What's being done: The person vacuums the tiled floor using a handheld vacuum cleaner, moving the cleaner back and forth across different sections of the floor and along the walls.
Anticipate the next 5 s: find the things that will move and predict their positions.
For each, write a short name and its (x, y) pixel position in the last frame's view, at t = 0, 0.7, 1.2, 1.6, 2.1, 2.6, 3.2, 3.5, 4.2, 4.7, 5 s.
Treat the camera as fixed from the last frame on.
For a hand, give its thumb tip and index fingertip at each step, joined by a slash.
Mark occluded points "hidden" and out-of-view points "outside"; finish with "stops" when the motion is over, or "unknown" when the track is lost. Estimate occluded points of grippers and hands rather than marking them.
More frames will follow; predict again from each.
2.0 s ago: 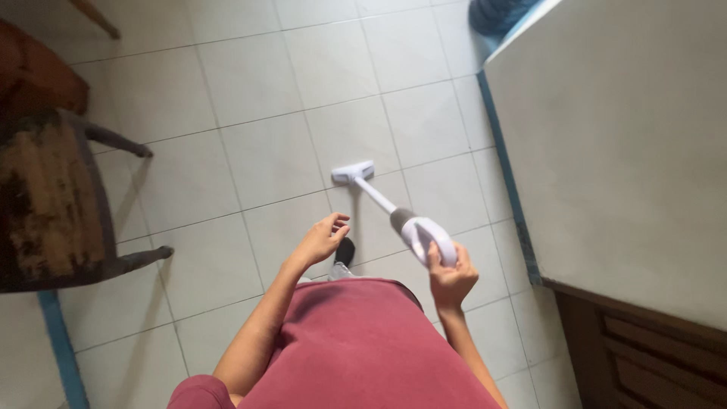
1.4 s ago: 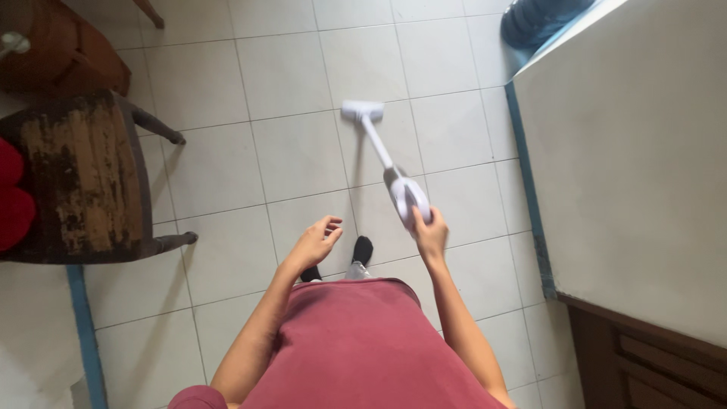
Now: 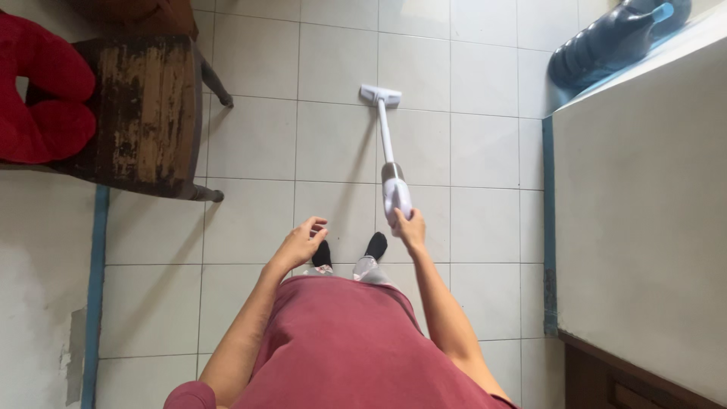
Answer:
white stick vacuum cleaner: (392, 172) (370, 158) (372, 204) (344, 148) (345, 185) (343, 186) (301, 166) (339, 200) (311, 196) (273, 178) (300, 188)
left hand: (325, 231)/(324, 222) (313, 225)/(312, 217) (310, 225)/(309, 215) (318, 230)/(317, 222) (305, 235)/(302, 226) (300, 239)/(297, 231) (305, 246)/(302, 237) (304, 241)/(301, 232) (289, 261)/(284, 251) (314, 270)/(310, 262) (322, 263)/(318, 255)
right hand: (397, 208)/(405, 212) (385, 190)/(392, 193) (404, 214)/(417, 203) (367, 175)/(367, 152) (390, 203)/(382, 182) (395, 190)/(376, 167) (343, 191)/(329, 168) (400, 199)/(377, 178) (351, 190)/(363, 184) (317, 188)/(326, 181) (350, 184)/(359, 179)

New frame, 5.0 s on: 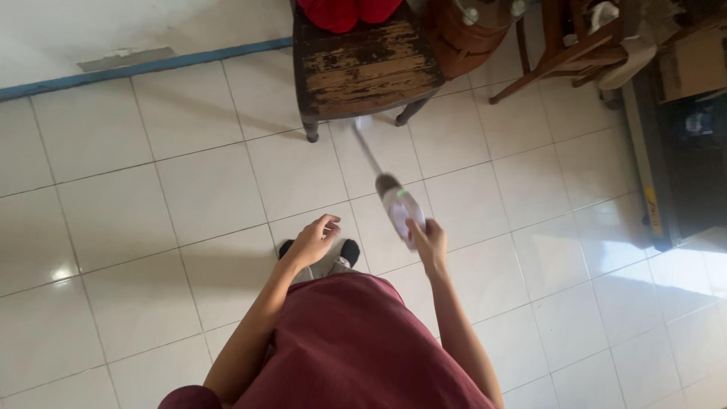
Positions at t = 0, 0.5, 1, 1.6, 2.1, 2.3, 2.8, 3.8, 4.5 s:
white stick vacuum cleaner: (386, 184) (399, 165) (399, 204) (386, 148) (374, 179) (378, 167) (343, 188) (295, 200) (268, 198)
left hand: (337, 229)/(337, 222) (354, 228)/(354, 220) (345, 229)/(344, 220) (313, 214)/(314, 208) (313, 190)/(316, 184) (317, 192)/(321, 187) (272, 183)/(277, 178) (246, 236)/(252, 227) (212, 247)/(221, 238)
right hand: (409, 223)/(413, 229) (408, 199)/(413, 207) (413, 234)/(421, 237) (386, 182)/(398, 185) (394, 205)/(391, 214) (389, 198)/(384, 207) (353, 217)/(350, 224) (303, 231)/(300, 238) (292, 231)/(288, 240)

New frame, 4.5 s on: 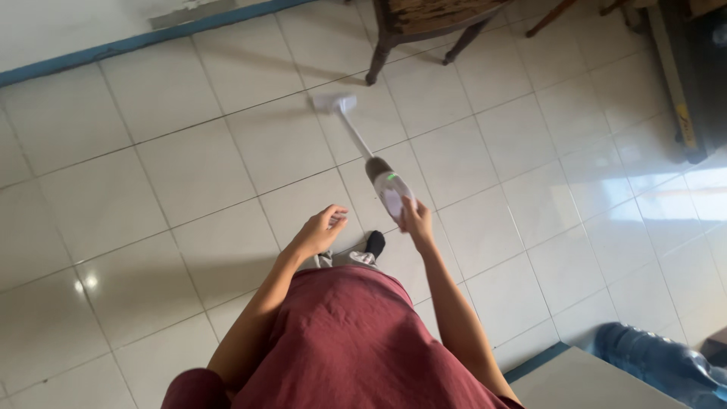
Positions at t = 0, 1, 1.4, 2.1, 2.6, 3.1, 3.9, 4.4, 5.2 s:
white stick vacuum cleaner: (377, 169) (357, 92) (365, 100) (351, 45) (369, 14) (331, 39) (350, 103) (368, 127) (387, 136)
left hand: (345, 220)/(346, 212) (303, 195)/(302, 190) (295, 137)/(295, 133) (286, 70)/(287, 68) (294, 19)/(299, 19) (279, 14)/(286, 16) (306, 91)/(312, 92) (316, 76)/(320, 79) (329, 77)/(334, 80)
right hand: (406, 198)/(400, 208) (371, 122)/(373, 131) (397, 110)/(394, 130) (378, 56)/(374, 76) (373, 47)/(368, 62) (347, 69)/(347, 84) (354, 136)/(349, 145) (377, 151)/(368, 157) (393, 165)/(374, 167)

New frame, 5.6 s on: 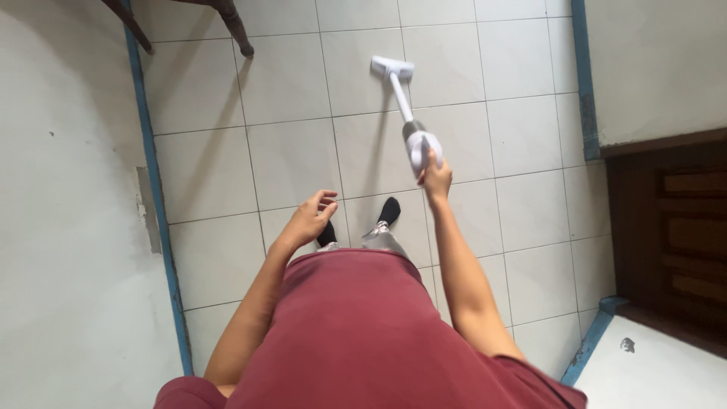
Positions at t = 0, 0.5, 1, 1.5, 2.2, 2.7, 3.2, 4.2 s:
white stick vacuum cleaner: (413, 131) (417, 197) (452, 149) (461, 162) (468, 178) (445, 178) (453, 161) (450, 210)
left hand: (335, 204)/(335, 195) (347, 211)/(347, 203) (362, 212)/(361, 203) (381, 200)/(380, 192) (396, 187)/(395, 181) (379, 156)/(381, 154) (394, 157)/(397, 154) (399, 197)/(400, 192)
right hand: (432, 148)/(424, 160) (443, 213)/(431, 222) (475, 165)/(465, 180) (473, 188)/(461, 202) (481, 203)/(468, 215) (461, 202)/(447, 216) (454, 180)/(439, 189) (464, 242)/(452, 255)

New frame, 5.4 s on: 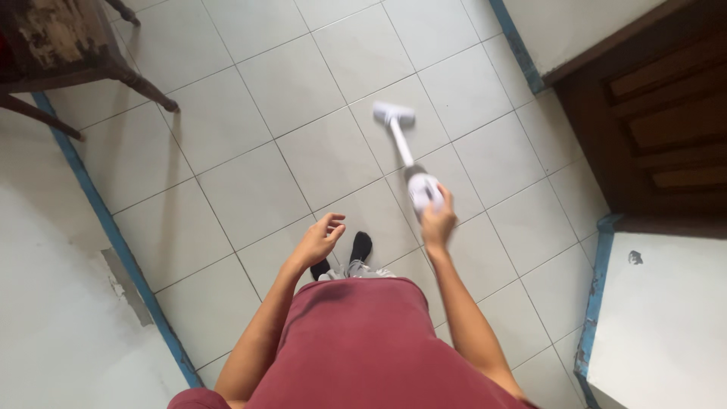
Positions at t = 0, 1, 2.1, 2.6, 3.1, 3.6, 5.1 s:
white stick vacuum cleaner: (415, 174) (385, 177) (433, 262) (387, 222) (373, 214) (393, 269) (334, 270)
left hand: (341, 228)/(341, 219) (326, 247)/(321, 230) (340, 282)/(334, 270) (353, 293)/(346, 282) (344, 295)/(340, 284) (315, 300)/(311, 289) (304, 315)/(298, 303)
right hand: (433, 203)/(440, 183) (407, 209)/(413, 187) (481, 279)/(470, 255) (417, 241)/(415, 218) (406, 236)/(400, 213) (443, 284)/(430, 260) (373, 282)/(373, 272)

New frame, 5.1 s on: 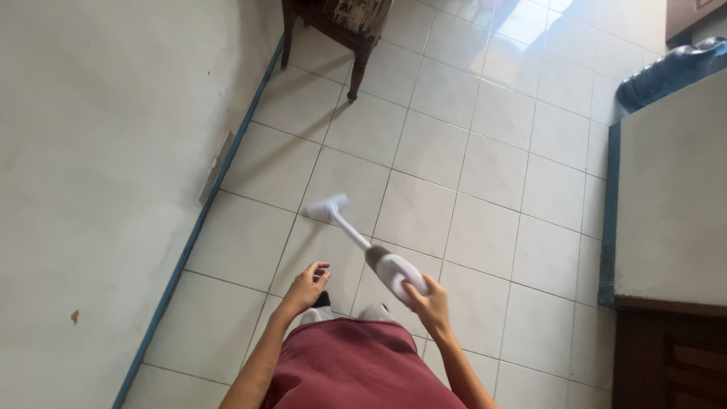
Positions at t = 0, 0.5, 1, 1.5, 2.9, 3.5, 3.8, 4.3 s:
white stick vacuum cleaner: (377, 257) (344, 211) (375, 252) (354, 197) (341, 230) (361, 247) (338, 249) (354, 264)
left hand: (328, 274)/(326, 266) (324, 280)/(323, 271) (330, 276)/(328, 267) (336, 280)/(333, 271) (350, 290)/(344, 281) (356, 315)/(350, 306) (352, 328)/(345, 320) (351, 338)/(344, 329)
right hand: (401, 286)/(403, 282) (359, 251)/(365, 252) (411, 263)/(419, 265) (380, 205)/(383, 215) (376, 231)/(384, 231) (395, 233)/(407, 228) (374, 250)/(375, 238) (385, 247)/(397, 244)

